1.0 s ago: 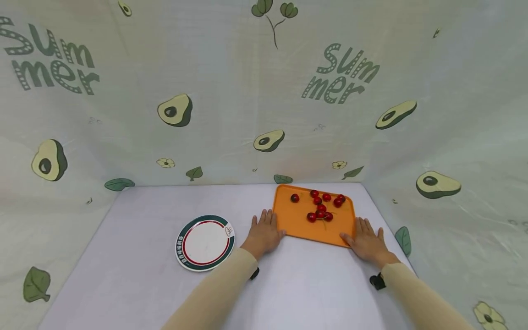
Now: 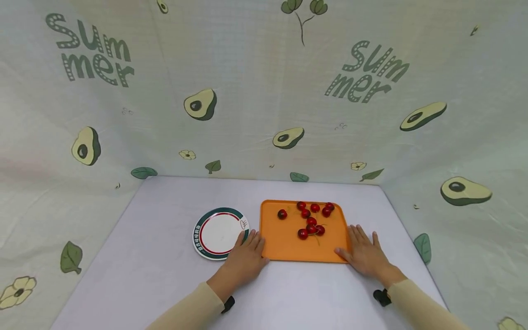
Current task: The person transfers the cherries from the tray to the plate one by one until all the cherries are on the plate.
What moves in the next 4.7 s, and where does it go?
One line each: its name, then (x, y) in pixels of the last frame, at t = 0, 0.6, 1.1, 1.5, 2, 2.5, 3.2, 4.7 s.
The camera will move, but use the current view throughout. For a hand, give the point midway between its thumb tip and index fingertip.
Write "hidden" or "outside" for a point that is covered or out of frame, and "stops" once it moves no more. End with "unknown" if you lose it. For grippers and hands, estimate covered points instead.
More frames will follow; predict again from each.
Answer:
left hand: (267, 254) (250, 243) (199, 218) (198, 224) (200, 229) stops

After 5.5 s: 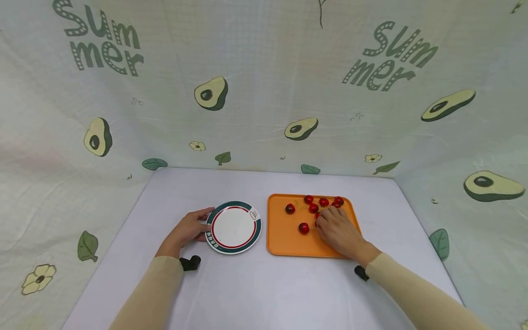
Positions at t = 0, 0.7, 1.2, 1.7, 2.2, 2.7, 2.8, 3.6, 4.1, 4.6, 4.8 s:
red cherry: (304, 228) (269, 216) (240, 218) (225, 222) stops
right hand: (322, 230) (286, 215) (255, 217) (240, 219) (238, 219) (236, 221) (236, 221) (258, 218) (284, 211) (300, 204) (299, 204)

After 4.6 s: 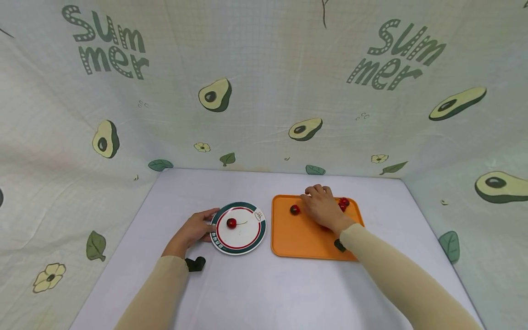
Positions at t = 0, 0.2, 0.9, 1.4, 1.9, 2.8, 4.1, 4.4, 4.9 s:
red cherry: (295, 210) (295, 210) (295, 210) (295, 209) (294, 209) (293, 211) (257, 218) (241, 226) (230, 233)
right hand: (305, 204) (304, 204) (304, 206) (305, 206) (305, 209) (301, 212) (264, 219) (248, 225) (231, 231)

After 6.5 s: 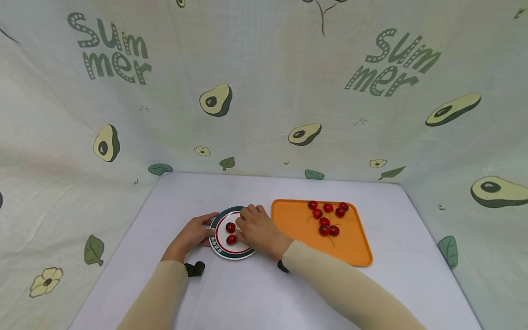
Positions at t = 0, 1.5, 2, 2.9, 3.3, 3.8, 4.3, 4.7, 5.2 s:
red cherry: (340, 212) (340, 212) (340, 212) (340, 212) (340, 212) (338, 214) (331, 206) (317, 204) (297, 203)
right hand: (239, 231) (312, 207) (341, 212) (357, 218) (356, 220) (354, 218) (344, 212) (330, 208) (310, 207)

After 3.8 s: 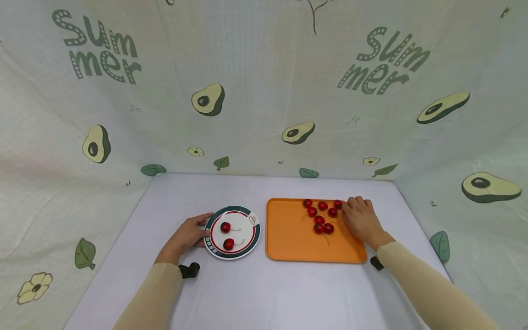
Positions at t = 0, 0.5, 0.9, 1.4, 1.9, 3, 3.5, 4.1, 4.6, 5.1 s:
red cherry: (332, 212) (325, 204) (312, 202) (291, 202) (266, 207) (237, 217) (230, 216) stops
right hand: (348, 215) (339, 210) (325, 206) (304, 206) (278, 209) (245, 217) (239, 218) (239, 219) (256, 215) (304, 206)

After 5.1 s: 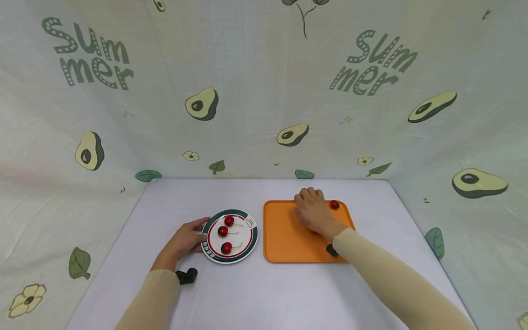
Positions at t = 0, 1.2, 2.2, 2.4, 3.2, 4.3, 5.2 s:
red cherry: (304, 204) (304, 204) (306, 206) (305, 205) (300, 202) (262, 211) (238, 228)
right hand: (300, 208) (318, 210) (323, 210) (323, 210) (317, 205) (277, 212) (252, 228)

